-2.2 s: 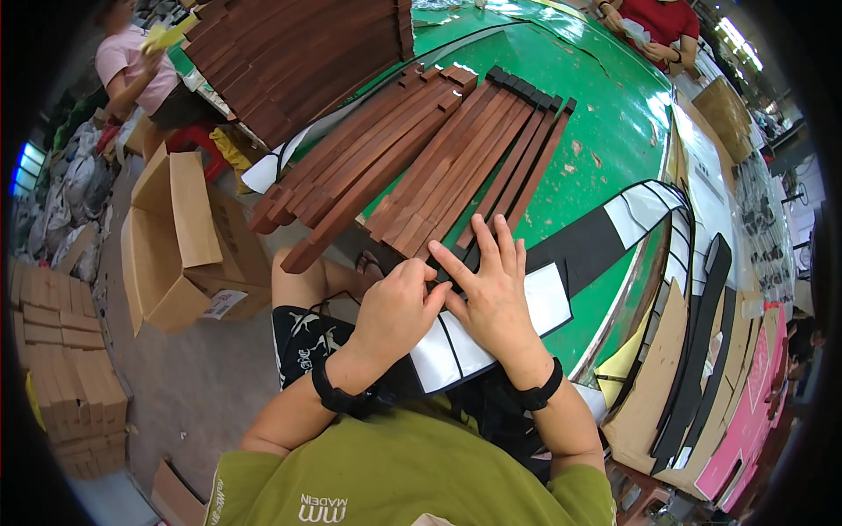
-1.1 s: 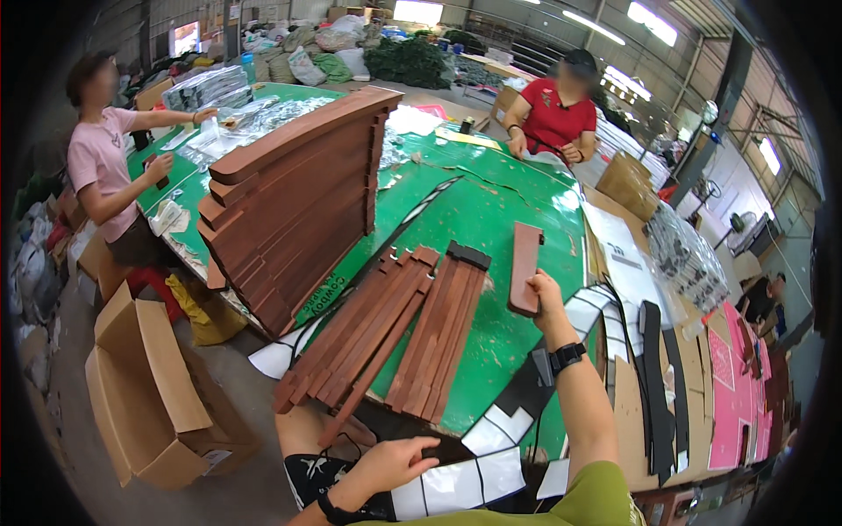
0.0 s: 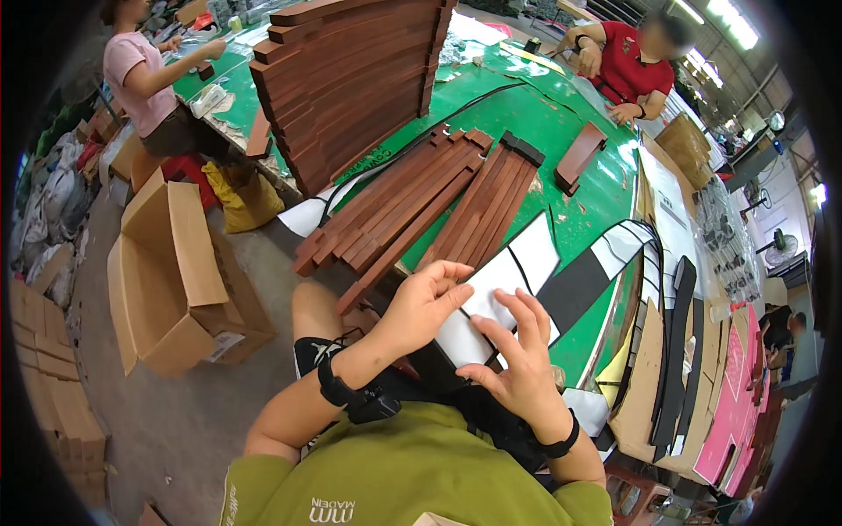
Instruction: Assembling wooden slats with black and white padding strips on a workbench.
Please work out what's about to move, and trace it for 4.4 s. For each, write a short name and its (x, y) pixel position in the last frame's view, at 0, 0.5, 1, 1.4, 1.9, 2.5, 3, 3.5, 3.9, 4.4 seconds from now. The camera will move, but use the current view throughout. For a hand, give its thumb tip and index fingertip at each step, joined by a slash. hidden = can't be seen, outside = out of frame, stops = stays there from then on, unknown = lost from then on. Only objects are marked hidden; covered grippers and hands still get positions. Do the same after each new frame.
white backing sheet with black pads: (489, 300) (506, 330) (534, 288) (510, 327) (477, 369) stops
small black foam pad: hidden hidden hidden hidden (474, 311) (477, 295) (478, 293) (479, 292) (478, 297) (482, 303)
left hand: (470, 289)/(470, 274) (484, 333)/(483, 335) (484, 314)/(485, 309) (486, 303)/(482, 299) (470, 327)/(458, 312) (475, 321)/(456, 311) (467, 316)/(452, 309) stops
right hand: (468, 358)/(482, 318) (525, 337)/(537, 302) (484, 353)/(487, 339) (503, 366)/(515, 361) (480, 314)/(484, 296) (465, 322)/(478, 283) (463, 318)/(479, 272) (462, 318)/(474, 267) (459, 322)/(457, 277) (470, 315)/(469, 271)

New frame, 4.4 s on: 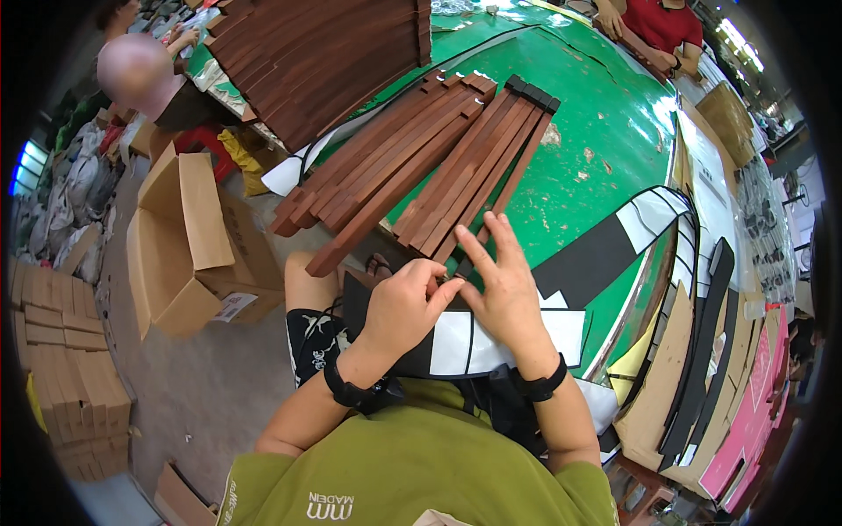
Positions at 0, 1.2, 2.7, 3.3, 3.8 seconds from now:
white backing sheet with black pads: (467, 345) (467, 345) (467, 345) (467, 345) (470, 320)
small black foam pad: hidden (438, 263) (443, 259) (472, 252) (476, 247)
left hand: (453, 284)/(437, 272) (440, 282)/(427, 266) (446, 270)/(433, 260) (437, 273)/(417, 233) (427, 252)/(414, 232)
right hand: (464, 281)/(459, 231) (453, 291)/(474, 224) (453, 277)/(443, 230) (463, 268)/(475, 217) (403, 359)/(391, 345)

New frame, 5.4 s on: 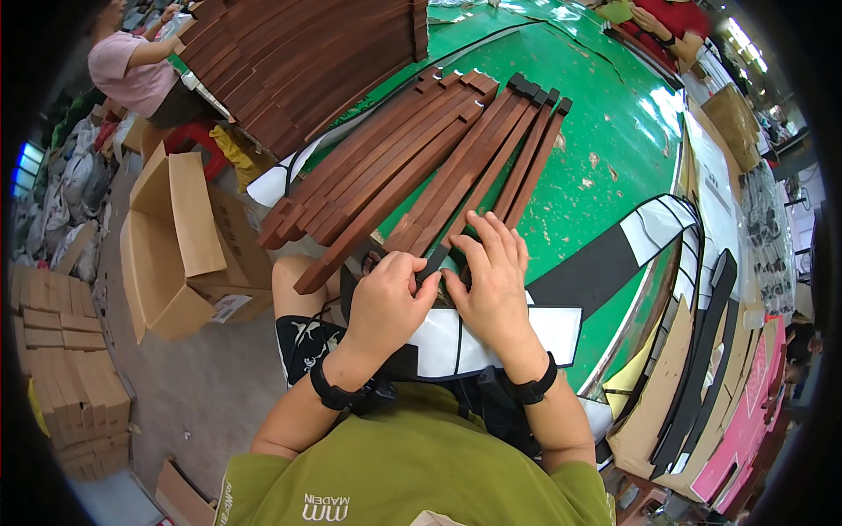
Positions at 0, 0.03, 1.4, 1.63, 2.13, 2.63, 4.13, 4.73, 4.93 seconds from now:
bundle of brown wooden slats: (516, 174) (516, 173) (519, 165) (529, 181) (567, 190) (165, 215) (213, 94) stops
white backing sheet with black pads: (463, 343) (463, 343) (463, 343) (463, 343) (463, 343) (463, 343) (219, 194) (446, 246) (524, 284)
left hand: (433, 277)/(420, 265) (433, 277)/(420, 265) (435, 275)/(419, 270) (482, 300)/(460, 290) (446, 304)/(438, 242) (273, 336)/(258, 269) (142, 154)/(146, 152) (348, 308)/(341, 256) (471, 336)/(481, 300)
right hand: (451, 274)/(458, 240) (451, 273)/(458, 240) (456, 268)/(461, 214) (481, 227)/(539, 182) (537, 259)/(596, 213) (268, 309)/(233, 243) (307, 295)/(292, 260) (415, 374)/(510, 422) (462, 381)/(475, 365)

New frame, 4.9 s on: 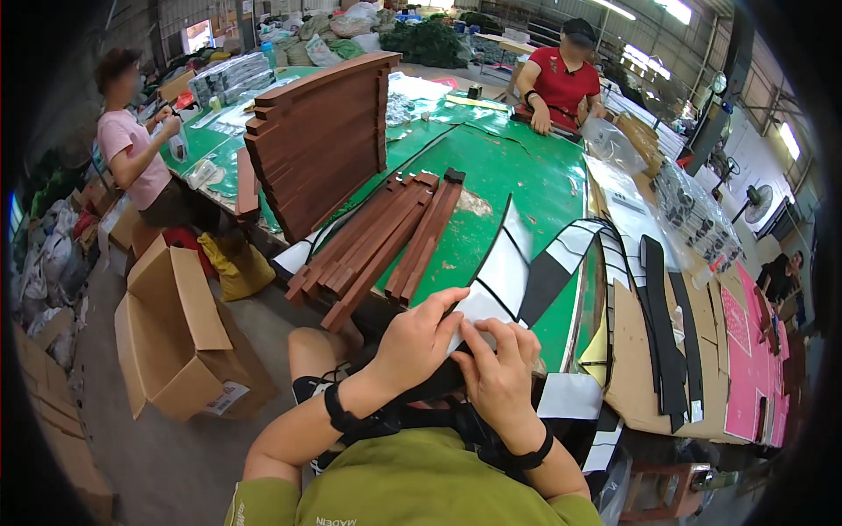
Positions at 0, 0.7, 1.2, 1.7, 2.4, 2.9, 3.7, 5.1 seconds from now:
white backing sheet with black pads: (485, 300) (446, 373) (446, 373) (446, 373) (446, 373) (446, 373) (446, 373) (450, 359)
small black foam pad: hidden (456, 332) (416, 315) (418, 311) (415, 301) (415, 299) (414, 304) (435, 286)
left hand: (457, 317)/(458, 290) (449, 350)/(447, 334) (413, 327)/(404, 315) (422, 321)/(407, 313) (419, 313)/(405, 305) (419, 310)/(406, 305) (420, 316)/(404, 306) (409, 317)/(399, 306)
right hand: (461, 355)/(466, 330) (465, 329)/(471, 315) (431, 301)/(436, 278) (426, 324)/(426, 282) (420, 319)/(423, 267) unknown

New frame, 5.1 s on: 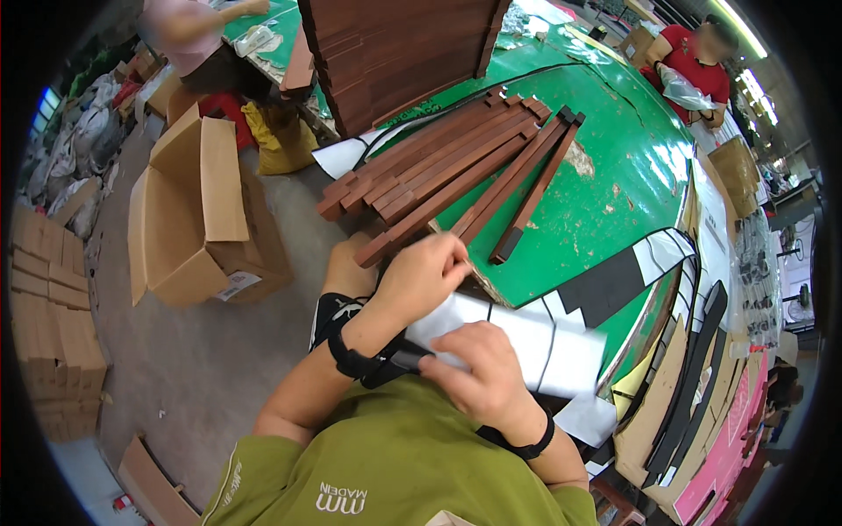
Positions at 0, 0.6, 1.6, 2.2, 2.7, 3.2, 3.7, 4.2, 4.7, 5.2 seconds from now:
bundle of brown wooden slats: (522, 184) (522, 184) (530, 177) (534, 171) (534, 170) (533, 169) (527, 171) stops
white backing sheet with black pads: (493, 334) (476, 335) (476, 335) (476, 335) (476, 335) (476, 335) (476, 335) (468, 308) (466, 323) (466, 323)
small black foam pad: (410, 359) (467, 275) (477, 249) (478, 241) (478, 241) (478, 245) (477, 248) (483, 241) stops
small black foam pad: hidden hidden hidden hidden hidden hidden hidden hidden (491, 289) (458, 245)
left hand: (466, 270)/(459, 252) (463, 291)/(461, 271) (476, 260)/(466, 249) (475, 255)/(464, 246) (476, 257)/(464, 247) (482, 265)/(468, 249) (472, 268)/(461, 257) (459, 235)/(438, 221) (476, 297)/(485, 252) (456, 255)/(451, 237)
right hand: (433, 371)/(430, 364) (480, 281)/(483, 272) (487, 265)/(500, 216) (482, 262)/(494, 216) (482, 260)/(493, 217) (486, 259)/(482, 217) (487, 258)/(482, 215) (451, 355)/(456, 327) (507, 290)/(511, 280) (465, 286)/(480, 236)

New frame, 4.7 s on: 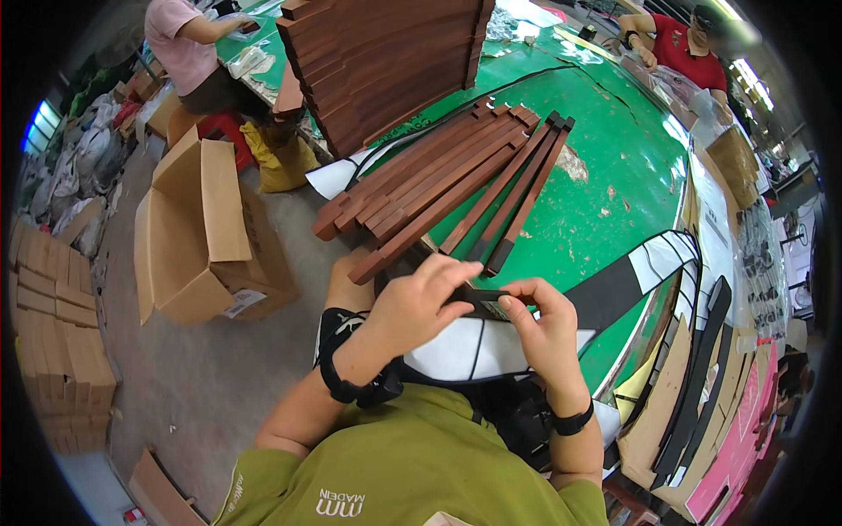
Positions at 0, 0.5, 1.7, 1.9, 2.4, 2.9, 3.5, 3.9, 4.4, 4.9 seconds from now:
bundle of brown wooden slats: (514, 191) (514, 184) (522, 175) (522, 175) (522, 172) (520, 178) (522, 177) (536, 183) (611, 169) (639, 170)
white backing sheet with black pads: (467, 350) (467, 350) (467, 350) (467, 350) (467, 350) (467, 350) (467, 350) (467, 350) (505, 341) (505, 339)
small black foam pad: (484, 301) (449, 260) (455, 238) (455, 238) (457, 238) (453, 244) (453, 241) hidden hidden hidden
left hand: (470, 310)/(476, 266) (449, 269)/(442, 252) (454, 249)/(442, 239) (454, 249)/(441, 240) (454, 252)/(442, 242) (450, 264)/(438, 249) (449, 268)/(436, 232) (479, 308)/(494, 256) (462, 315)/(472, 290) (470, 315)/(478, 300)
right hand: (500, 302)/(504, 292) (459, 299)/(472, 250) (462, 280)/(485, 229) (461, 278)/(486, 228) (459, 276)/(463, 225) (461, 269)/(459, 224) (459, 275)/(481, 209) (479, 242)/(532, 201) (613, 181)/(624, 175) (638, 176)/(648, 191)

